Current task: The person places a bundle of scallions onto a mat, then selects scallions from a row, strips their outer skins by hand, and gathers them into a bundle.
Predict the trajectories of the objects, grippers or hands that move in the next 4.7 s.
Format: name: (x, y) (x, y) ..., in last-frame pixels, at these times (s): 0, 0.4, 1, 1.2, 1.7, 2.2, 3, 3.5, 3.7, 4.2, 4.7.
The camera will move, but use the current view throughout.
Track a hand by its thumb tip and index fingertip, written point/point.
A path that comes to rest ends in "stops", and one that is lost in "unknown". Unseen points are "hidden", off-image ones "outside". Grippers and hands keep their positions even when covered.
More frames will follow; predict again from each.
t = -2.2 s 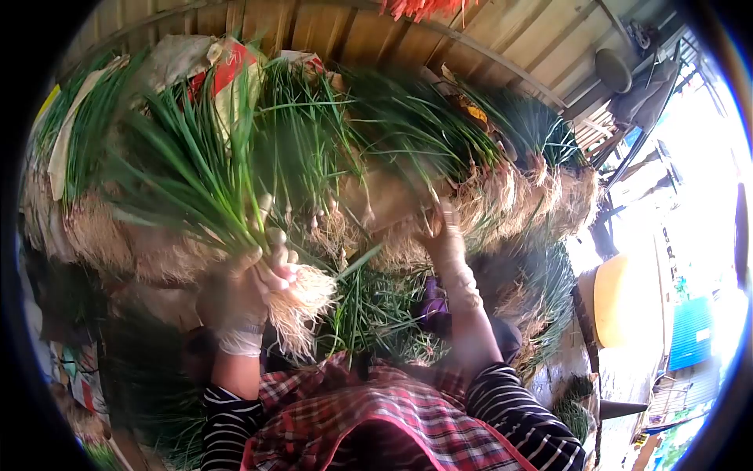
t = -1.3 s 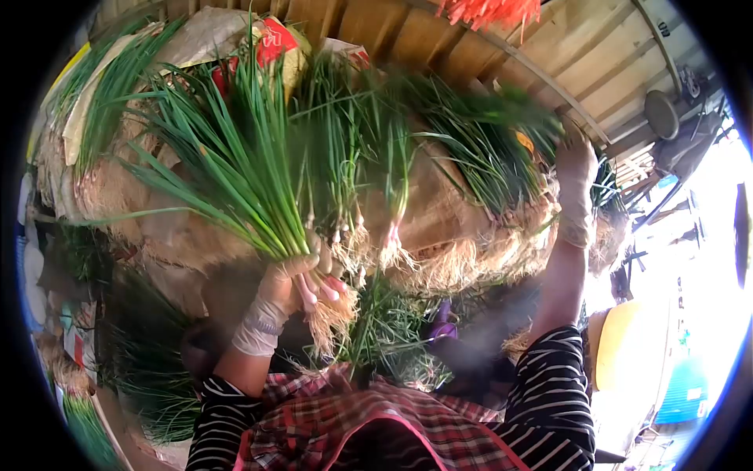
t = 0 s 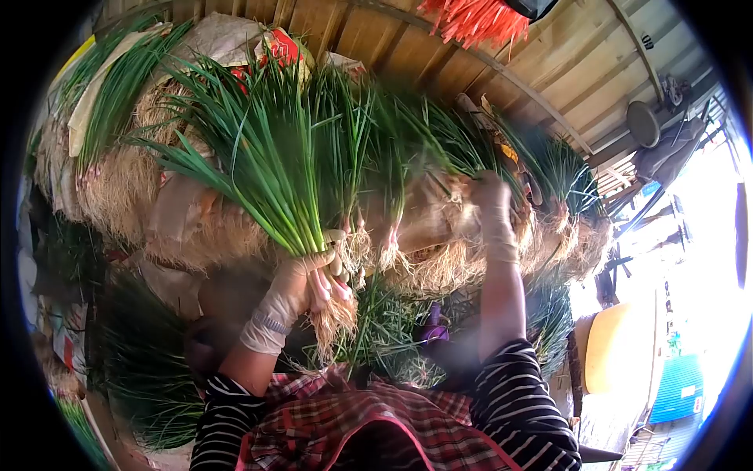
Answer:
bundle of scallions: (286, 214) (289, 215) (290, 215) (293, 214) (311, 232) (292, 247) (265, 252) (277, 219) (273, 215) (283, 208) (274, 220)
single scallion: (438, 153) (437, 175) (437, 175) (437, 174) (353, 228) hidden hidden hidden hidden hidden hidden
left hand: (330, 253)/(340, 235) (332, 252)/(342, 236) (331, 254)/(341, 242) (332, 252)/(341, 241) (349, 278)/(356, 270) (321, 288)/(333, 283) (281, 295)/(300, 272) (297, 272)/(307, 252) (299, 269)/(307, 252) (307, 261)/(315, 245) (306, 266)/(315, 249)
right hand: (464, 188)/(462, 186) (485, 198)/(480, 194) (416, 315)/(406, 308) (461, 208)/(462, 206) (383, 295)/(378, 287) (340, 269)/(328, 241) (389, 310)/(396, 289) (435, 201)/(445, 170) (478, 211)/(506, 188) (488, 203)/(497, 186) (489, 173)/(481, 167)

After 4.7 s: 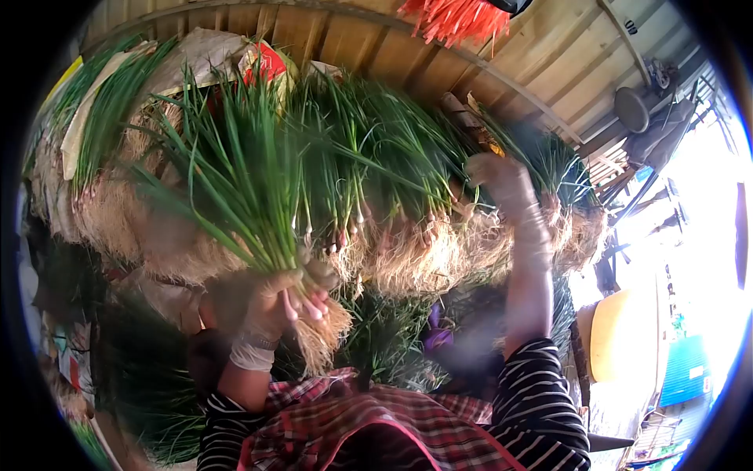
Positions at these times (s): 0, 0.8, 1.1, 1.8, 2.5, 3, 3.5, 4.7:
bundle of scallions: (265, 233) (276, 227) (271, 232) (274, 238) (259, 239) (256, 242) (259, 243) (260, 255)
single scallion: hidden hidden hidden hidden hidden (364, 150) (357, 195) (306, 228)
left hand: (298, 276)/(306, 259) (312, 276)/(321, 254) (303, 274)/(314, 252) (307, 277)/(320, 259) (291, 280)/(309, 261) (284, 282)/(298, 264) (289, 281)/(307, 261) (276, 298)/(283, 286)
right hand: (473, 172)/(465, 166) (280, 172)/(301, 154) (421, 204)/(430, 179) (440, 194)/(435, 179) (378, 158)/(386, 141) (392, 195)/(389, 187) (370, 238)/(371, 232) (347, 305)/(338, 274)

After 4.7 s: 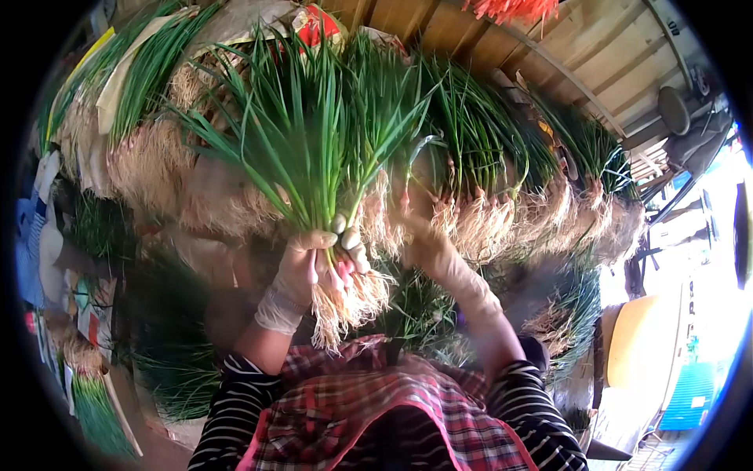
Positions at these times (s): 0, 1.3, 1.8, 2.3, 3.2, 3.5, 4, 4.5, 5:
bundle of scallions: (315, 194) (310, 213) (336, 197) (331, 198) (336, 190) (315, 189) (344, 196) (333, 195) (340, 203)
left hand: (327, 240)/(337, 228) (310, 247)/(346, 214) (361, 239)/(368, 228) (351, 248)/(366, 238) (356, 248)/(373, 217) (332, 234)/(352, 206) (369, 240)/(380, 228) (351, 251)/(362, 241) (354, 252)/(372, 237)
right hand: (396, 258)/(389, 226) (395, 318)/(395, 314) (397, 239)/(393, 232) (406, 193)/(401, 194) (410, 182)/(413, 166) (463, 182)/(472, 184) (403, 252)/(400, 240) (396, 201)/(395, 185) (405, 239)/(404, 230)

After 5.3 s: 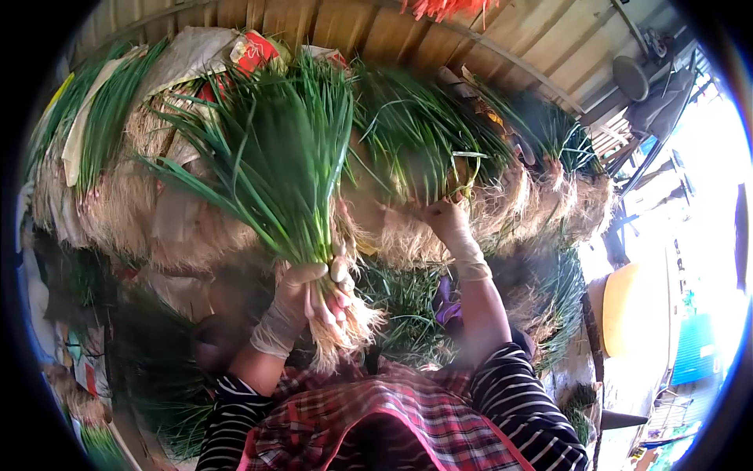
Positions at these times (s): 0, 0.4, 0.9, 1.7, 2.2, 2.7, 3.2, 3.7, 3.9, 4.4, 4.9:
bundle of scallions: (300, 224) (299, 216) (294, 219) (301, 226) (296, 224) (294, 230) (277, 223) (286, 218) (298, 222) (307, 224) (294, 227)
single scallion: hidden hidden hidden hidden hidden hidden hidden hidden (383, 171) (349, 204) hidden
left hand: (321, 266)/(342, 242) (329, 260)/(342, 243) (323, 262)/(339, 244) (324, 268)/(345, 263) (315, 273)/(333, 271) (310, 281)/(330, 278) (302, 267)/(317, 244) (310, 265)/(330, 256) (326, 262)/(345, 248) (329, 268)/(345, 254) (325, 277)/(346, 260)
right hand: (425, 209)/(427, 211) (392, 203)/(400, 204) (402, 198)/(402, 200) (366, 268)/(363, 239) (372, 249)/(364, 244) (381, 237)/(379, 227) (387, 206)/(387, 206) (459, 165)/(459, 157) (419, 228)/(420, 222) (346, 232)/(344, 228) (444, 191)/(441, 189)

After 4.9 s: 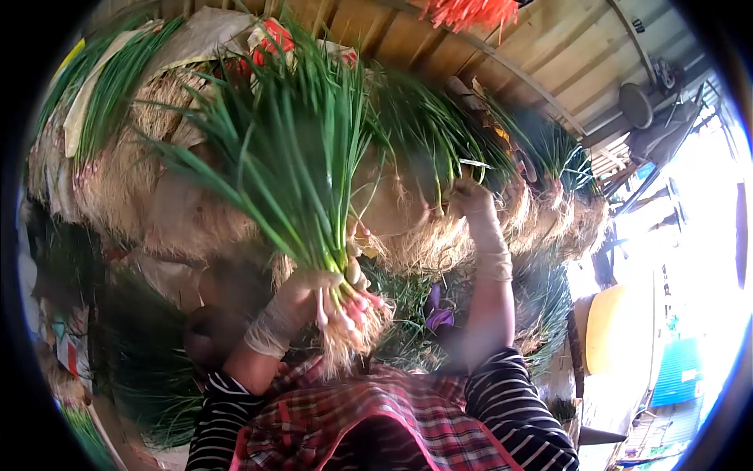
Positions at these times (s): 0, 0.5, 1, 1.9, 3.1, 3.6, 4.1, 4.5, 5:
bundle of scallions: (306, 224) (316, 213) (316, 216) (310, 220) (293, 210) (318, 215) (321, 218) (321, 219) (314, 215)
single scallion: hidden hidden hidden hidden (458, 167) (412, 180) (365, 208) hidden hidden
left hand: (335, 277)/(356, 261) (339, 258)/(362, 237) (333, 264)/(360, 243) (317, 263)/(340, 267) (305, 260)/(330, 243) (340, 260)/(364, 237) (337, 261)/(364, 244) (340, 263)/(365, 252) (331, 260)/(345, 241)
right hand: (449, 200)/(446, 198) (436, 210)/(433, 197) (432, 241)/(430, 232) (383, 314)/(380, 305) (458, 213)/(456, 210) (429, 226)/(425, 213) (391, 259)/(390, 223) (369, 240)/(363, 231) (412, 266)/(409, 263)

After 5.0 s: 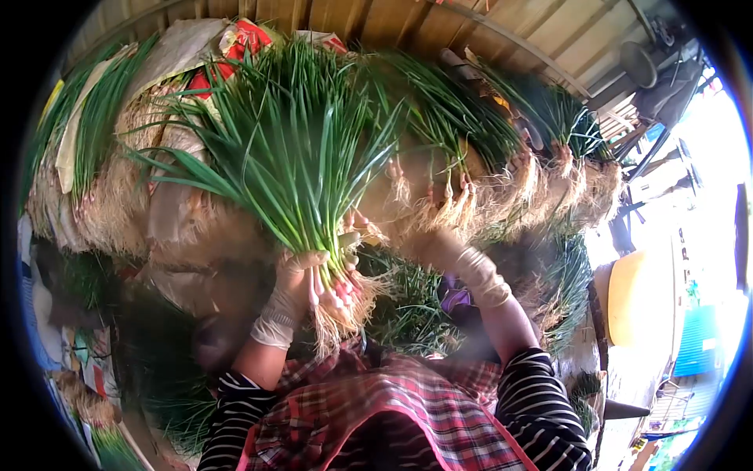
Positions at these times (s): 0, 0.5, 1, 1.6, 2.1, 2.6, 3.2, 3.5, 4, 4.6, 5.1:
bundle of scallions: (301, 212) (292, 199) (309, 210) (292, 213) (298, 218) (302, 217) (303, 222) (366, 228) hidden hidden (188, 370)
left hand: (323, 257)/(338, 234) (315, 234)/(326, 208) (328, 255)/(348, 238) (322, 251)/(336, 247) (324, 262)/(346, 252) (326, 262)/(349, 255) (323, 270)/(347, 259) (405, 269)/(426, 239) unknown
right hand: (414, 252)/(411, 249) (478, 168)/(479, 168) (374, 269)/(368, 251) (392, 222)/(383, 212) (420, 228)/(416, 222) (358, 234)/(352, 225) (405, 227)/(409, 215) (435, 331)/(467, 284) (486, 371)/(475, 361) (282, 287)/(269, 285) (355, 293)/(357, 278)

